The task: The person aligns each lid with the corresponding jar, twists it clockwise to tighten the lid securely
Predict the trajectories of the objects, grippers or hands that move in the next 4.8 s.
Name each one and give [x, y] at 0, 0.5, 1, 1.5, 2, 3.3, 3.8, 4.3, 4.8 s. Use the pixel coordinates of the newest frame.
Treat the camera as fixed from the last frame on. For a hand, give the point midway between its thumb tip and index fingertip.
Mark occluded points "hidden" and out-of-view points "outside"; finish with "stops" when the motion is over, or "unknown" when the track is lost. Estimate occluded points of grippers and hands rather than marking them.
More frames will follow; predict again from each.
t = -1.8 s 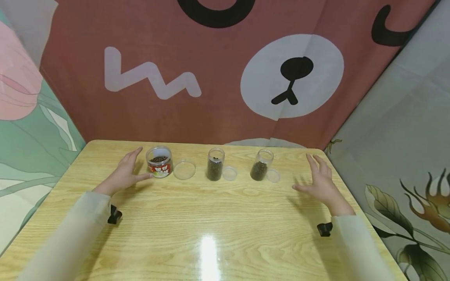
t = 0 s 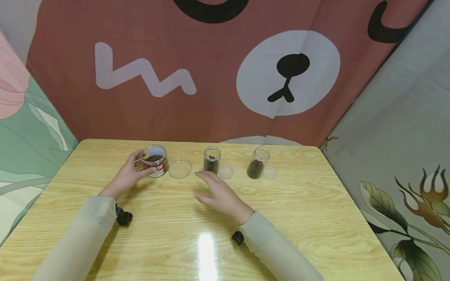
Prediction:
wide clear jar with red label: [155, 162] [156, 162] [156, 162] [156, 161] [156, 161] [156, 164] [157, 167] [159, 174] [161, 179]
large clear round lid: [180, 168] [180, 168] [180, 168] [179, 168] [179, 168] [179, 166] [180, 160] [181, 154] [179, 152]
right hand: [197, 184] [187, 179] [183, 171] [183, 167] [182, 166] [178, 161] [179, 154] [182, 148] [179, 148]

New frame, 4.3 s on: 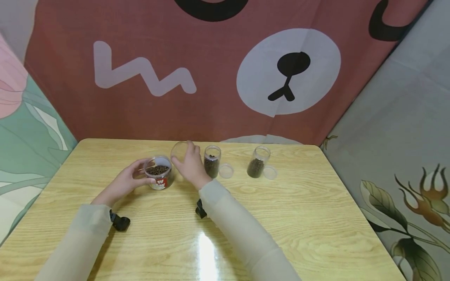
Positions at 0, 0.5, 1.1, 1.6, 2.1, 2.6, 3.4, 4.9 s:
wide clear jar with red label: [159, 173] [162, 178] [167, 184] [167, 184] [171, 186] stops
large clear round lid: [181, 153] [179, 152] [178, 154] [179, 157] [177, 165] [173, 173] [171, 176] [171, 177]
left hand: [155, 169] [158, 174] [162, 179] [163, 181] [164, 183] stops
right hand: [182, 148] [179, 147] [177, 150] [181, 157] [181, 170] [176, 178] [174, 182] [170, 177]

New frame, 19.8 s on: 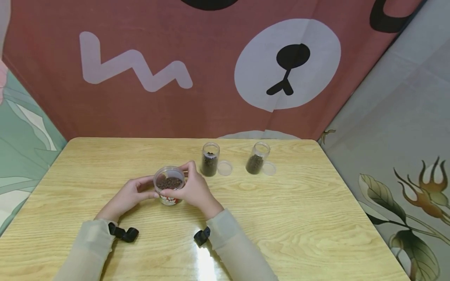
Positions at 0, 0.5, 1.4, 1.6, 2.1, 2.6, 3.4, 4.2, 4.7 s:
right hand: [171, 182] [176, 172] [175, 179] [174, 181] [176, 175] [176, 179] stops

